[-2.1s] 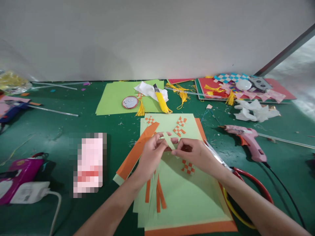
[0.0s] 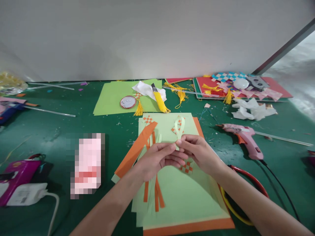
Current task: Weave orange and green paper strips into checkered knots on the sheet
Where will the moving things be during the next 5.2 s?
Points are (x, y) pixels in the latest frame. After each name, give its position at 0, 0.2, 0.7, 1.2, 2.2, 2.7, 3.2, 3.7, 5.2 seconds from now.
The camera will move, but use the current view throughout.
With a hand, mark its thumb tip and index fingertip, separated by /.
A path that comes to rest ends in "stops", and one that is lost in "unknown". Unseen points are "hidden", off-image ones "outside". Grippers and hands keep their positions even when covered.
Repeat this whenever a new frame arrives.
light green paper strip: (179, 130) (179, 131) (181, 131) (180, 134) (179, 143) (180, 140) (180, 141) (179, 142) (176, 147)
left hand: (177, 145)/(184, 152) (179, 146)/(185, 152) (178, 145)/(185, 153) (179, 146)/(185, 153) (181, 149)/(183, 158) (181, 149)/(184, 160) (181, 148)/(183, 159) (180, 148)/(183, 160) (179, 148)/(186, 157)

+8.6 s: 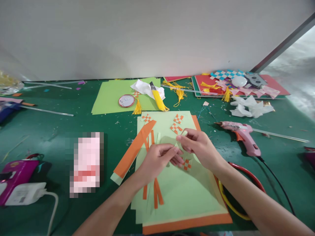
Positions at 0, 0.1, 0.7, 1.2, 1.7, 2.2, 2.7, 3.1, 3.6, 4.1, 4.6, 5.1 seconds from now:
light green paper strip: (178, 142) (179, 141) (179, 140) (178, 139) (179, 138) (180, 134) (175, 144) (175, 144) (177, 140) (181, 140) (182, 141) (196, 136)
left hand: (180, 147)/(185, 156) (180, 147)/(185, 157) (174, 140)/(183, 155) (174, 141)/(178, 157) (175, 142)/(178, 157) (177, 144)/(180, 157) (181, 147)/(185, 155) (179, 145)/(184, 156) (179, 146)/(183, 160) (182, 149)/(183, 165) (180, 150)/(179, 163) (164, 141)/(164, 151)
right hand: (176, 136)/(187, 145) (180, 132)/(189, 142) (175, 137)/(185, 146) (175, 138)/(183, 146) (175, 137)/(183, 146) (174, 137)/(182, 146) (175, 138)/(183, 146) (175, 139)/(183, 147) (175, 141)/(185, 147) (186, 129)/(196, 137) (191, 128)/(200, 137) (202, 122)/(210, 133)

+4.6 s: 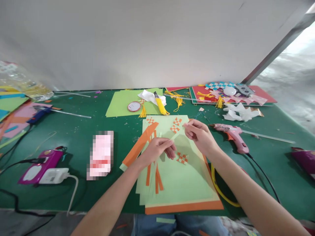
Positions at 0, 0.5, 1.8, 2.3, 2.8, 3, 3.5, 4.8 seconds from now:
light green paper strip: (178, 134) (188, 130) (175, 156) stops
light green paper strip: (153, 170) (153, 170) (144, 162) (149, 160) (167, 160) (168, 150) (184, 131) (171, 144)
left hand: (175, 141)/(175, 152) (164, 134)/(164, 143) (155, 141)/(160, 137) (165, 142)/(166, 135) (176, 149)/(175, 146) (178, 152)/(176, 155) (168, 135)/(167, 141) (171, 147)/(177, 137)
right hand: (184, 123)/(191, 131) (192, 119)/(199, 128) (174, 138)/(171, 133) (170, 140)/(170, 143) (180, 132)/(188, 139) (184, 128)/(191, 136) (206, 111)/(205, 119) (172, 146)/(178, 148)

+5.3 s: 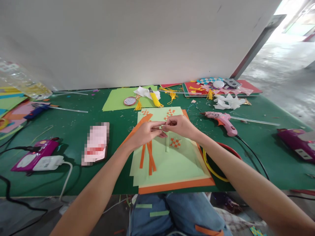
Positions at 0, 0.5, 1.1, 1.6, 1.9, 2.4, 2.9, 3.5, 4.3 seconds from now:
light green paper strip: (162, 127) (162, 126) (163, 124) stops
left hand: (162, 131)/(168, 122) (164, 129)/(168, 123) (163, 127)/(168, 120) (163, 124)/(166, 114) (162, 125)/(165, 115) (163, 126)/(166, 116) (160, 123)/(163, 115) (160, 122)/(160, 119) (159, 122)/(159, 127)
right hand: (163, 127)/(168, 130) (162, 127)/(169, 130) (162, 125)/(168, 126) (163, 124)/(167, 127) (164, 125)/(168, 127) (164, 125)/(167, 127) (165, 121)/(169, 124) stops

